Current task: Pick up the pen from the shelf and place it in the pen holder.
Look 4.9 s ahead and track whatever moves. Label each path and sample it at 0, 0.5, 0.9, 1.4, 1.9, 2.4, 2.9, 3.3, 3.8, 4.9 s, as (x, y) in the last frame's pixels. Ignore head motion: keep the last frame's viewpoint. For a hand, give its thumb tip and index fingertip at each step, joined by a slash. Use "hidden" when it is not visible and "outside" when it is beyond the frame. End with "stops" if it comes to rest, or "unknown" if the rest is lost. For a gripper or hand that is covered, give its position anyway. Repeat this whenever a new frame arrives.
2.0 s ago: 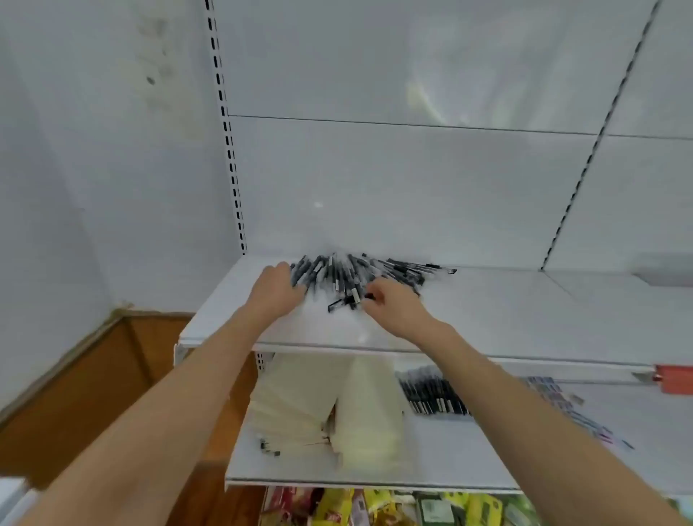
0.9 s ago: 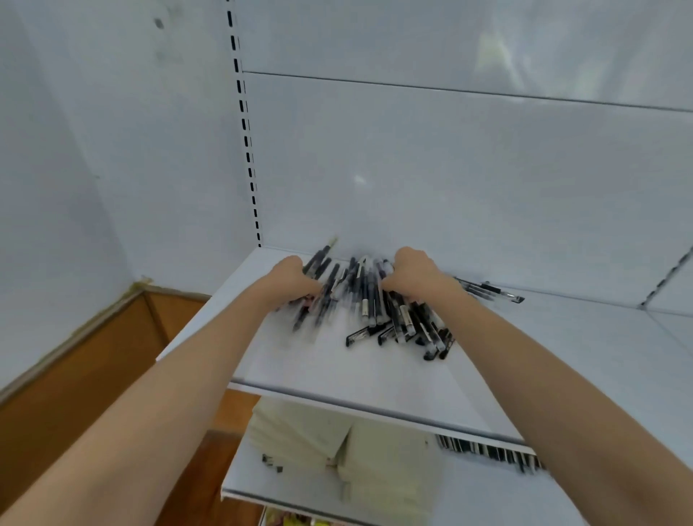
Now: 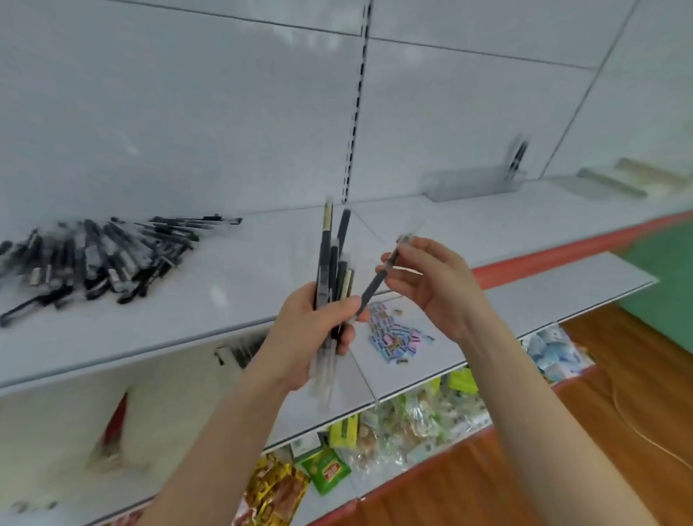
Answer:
bunch of black pens: (330, 291) (484, 261) (489, 199) (506, 181) (526, 176) (532, 171) (526, 155) (516, 162) (516, 171) (540, 164)
black gel pen: (383, 273) (543, 262) (546, 204) (556, 150) (542, 142) (534, 157) (580, 145) hidden hidden hidden
black gel pen: hidden hidden hidden (517, 190) (536, 184) (542, 178) (546, 158) (543, 150) (527, 140) hidden
left hand: (357, 298)/(357, 304) (504, 262)/(505, 270) (500, 191)/(506, 187) (514, 177)/(519, 175) (531, 172)/(535, 170) (537, 166)/(539, 162) (535, 149)/(535, 145) (523, 158)/(525, 158) (525, 167)/(523, 165) (551, 166)/(549, 163)
right hand: (398, 248)/(398, 248) (558, 231)/(564, 217) (570, 176)/(575, 172) (579, 133)/(582, 124) (548, 124)/(544, 116) (535, 143)/(529, 135) (557, 178)/(560, 176) (562, 146)/(565, 145) (534, 118)/(531, 113) (563, 136)/(565, 136)

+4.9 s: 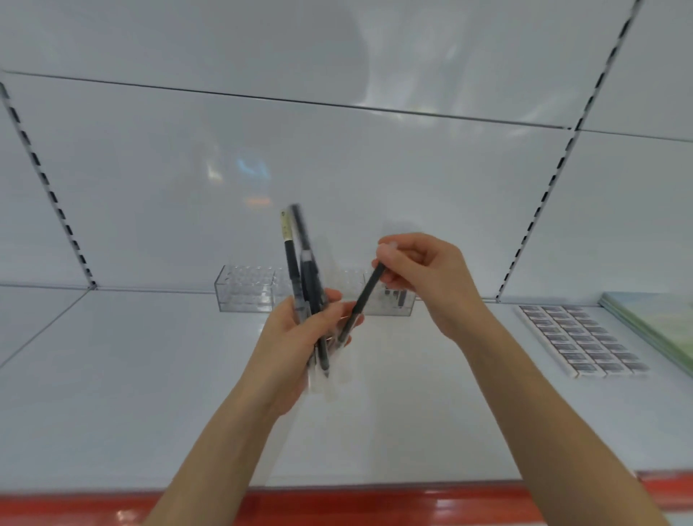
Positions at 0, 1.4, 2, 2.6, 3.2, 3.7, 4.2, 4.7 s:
bunch of black pens: (309, 295) (276, 310) (279, 308) (279, 307) (295, 310) (311, 316) (306, 318) (297, 320)
black gel pen: (362, 302) (397, 251) (394, 255) (398, 257) hidden hidden hidden hidden
black gel pen: hidden (293, 276) (297, 272) (302, 271) (337, 286) (372, 299) (408, 243) (407, 269)
left hand: (339, 303)/(341, 296) (301, 307)/(302, 309) (304, 306)/(308, 303) (307, 306)/(309, 303) (321, 298)/(334, 310) (340, 310)/(345, 311) (329, 308)/(336, 314) (321, 320)/(326, 309)
right hand: (378, 248)/(378, 247) (401, 222)/(404, 211) (397, 220)/(396, 224) (410, 218)/(402, 223) (347, 298)/(336, 276) (379, 280)/(383, 266) (438, 202)/(444, 189) (412, 234)/(408, 234)

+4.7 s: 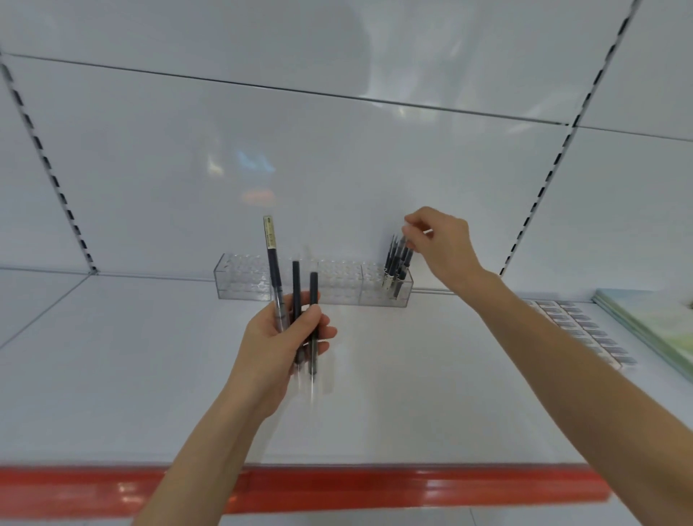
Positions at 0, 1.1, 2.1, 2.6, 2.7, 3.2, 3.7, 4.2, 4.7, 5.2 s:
bunch of black pens: (295, 306) (294, 299) (279, 306) (279, 306) (283, 306) (302, 307) hidden hidden hidden hidden
black gel pen: (314, 323) (350, 292) (380, 222) (384, 235) (381, 245) (373, 256) (373, 256) (373, 256) hidden hidden
black gel pen: (275, 271) (285, 268) (275, 278) (277, 280) (283, 280) (306, 279) (323, 276) (342, 307) (390, 224) (378, 229)
black gel pen: hidden hidden hidden hidden hidden (307, 320) (282, 307) (295, 302) (305, 306) (302, 317)
left hand: (318, 306)/(323, 295) (322, 300)/(330, 296) (294, 300)/(306, 298) (295, 307)/(304, 297) (298, 309)/(306, 300) (321, 310)/(325, 300) (281, 281)/(286, 282) (298, 283)/(308, 277) (307, 305)/(309, 285) (310, 310)/(279, 254)
right hand: (410, 225)/(405, 226) (371, 244)/(374, 241) (391, 187)/(395, 166) (393, 201)/(392, 194) (388, 210)/(385, 213) (345, 216)/(344, 216) (374, 258)/(372, 252) (333, 309)/(334, 305) (388, 204)/(392, 199) (382, 207)/(385, 178)

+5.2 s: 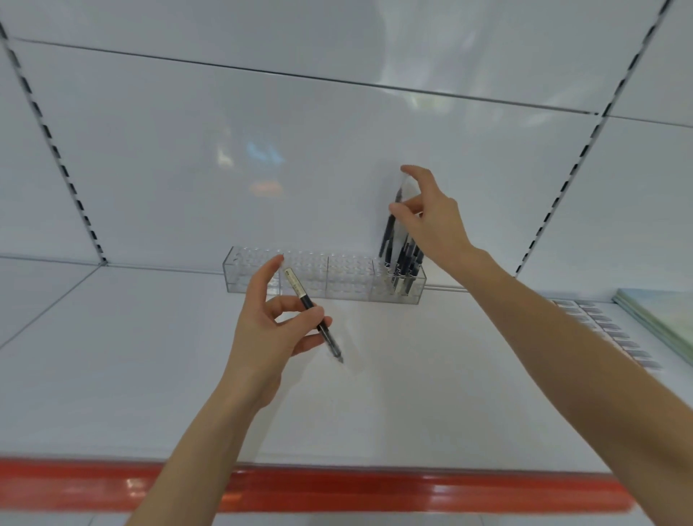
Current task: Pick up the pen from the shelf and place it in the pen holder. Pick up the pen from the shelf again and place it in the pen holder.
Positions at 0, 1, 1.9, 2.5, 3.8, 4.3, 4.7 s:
black gel pen: (313, 314) (314, 316) (350, 279) (407, 236) hidden hidden hidden
left hand: (321, 307)/(289, 249) (317, 305)/(287, 257) (329, 281)/(312, 276) (360, 380)/(341, 334) outside unknown
right hand: (397, 200)/(400, 170) (416, 188)/(411, 186) (413, 266)/(413, 261) (418, 196)/(414, 183) (97, 341)/(97, 305) outside outside

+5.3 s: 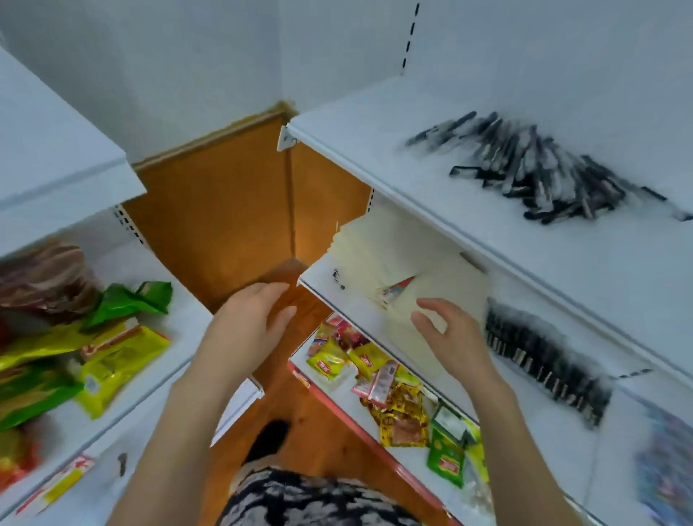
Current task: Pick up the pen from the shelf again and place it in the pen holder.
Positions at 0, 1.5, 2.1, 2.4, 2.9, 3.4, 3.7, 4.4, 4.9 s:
bunch of black pens: hidden (471, 138) (469, 134) (472, 129) (508, 82) (576, 145) outside outside outside
black gel pen: hidden hidden hidden (562, 125) (616, 63) outside outside hidden hidden
left hand: (293, 301)/(287, 279) (503, 134)/(474, 120) (495, 138)/(484, 124) (495, 134)/(489, 123) (536, 64)/(546, 66) (643, 110)/(636, 115) outside outside outside
right hand: (414, 311)/(414, 300) (545, 152)/(551, 163) (545, 160)/(551, 167) (567, 146)/(562, 159) (661, 107)/(663, 100) outside outside unknown

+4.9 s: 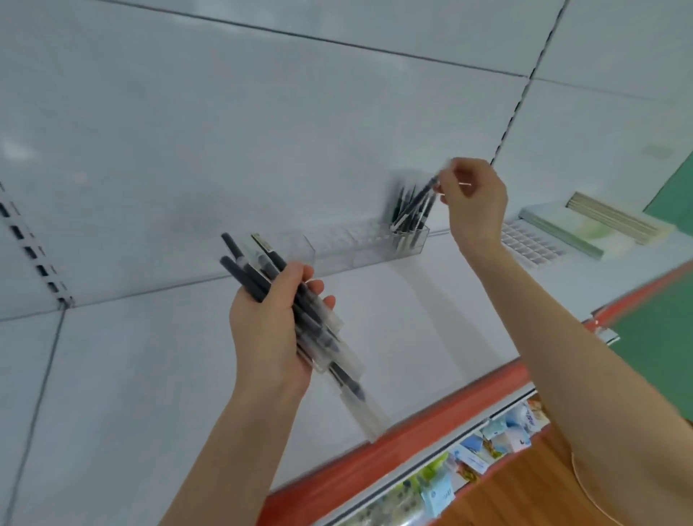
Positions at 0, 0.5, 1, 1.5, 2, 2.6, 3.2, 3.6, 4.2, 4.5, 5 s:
bunch of black pens: (298, 309) (366, 271) (391, 257) (377, 248) (359, 250) (370, 255) (361, 264) (364, 263) (365, 261) (367, 257) (360, 254)
black gel pen: (417, 201) (415, 184) (410, 200) (432, 203) (432, 203) hidden hidden hidden hidden hidden hidden
black gel pen: hidden hidden hidden hidden (379, 237) (407, 216) (413, 191) (410, 191) (407, 203) (406, 206) hidden
left hand: (300, 261)/(304, 266) (363, 231)/(362, 233) (386, 220)/(392, 222) (371, 207)/(379, 210) (358, 205)/(350, 210) (367, 209)/(367, 217) (360, 230)/(361, 231) (362, 229)/(365, 231) (366, 228)/(365, 231) (365, 222)/(368, 224) (354, 216)/(361, 221)
right hand: (448, 169)/(446, 164) (417, 149)/(410, 142) (405, 164)/(399, 163) (417, 166)/(411, 178) (427, 272)/(426, 273) (449, 196)/(446, 190) (424, 150)/(412, 137) (420, 149)/(405, 138) (414, 166)/(398, 164) (409, 166)/(402, 171) (417, 174)/(406, 174)

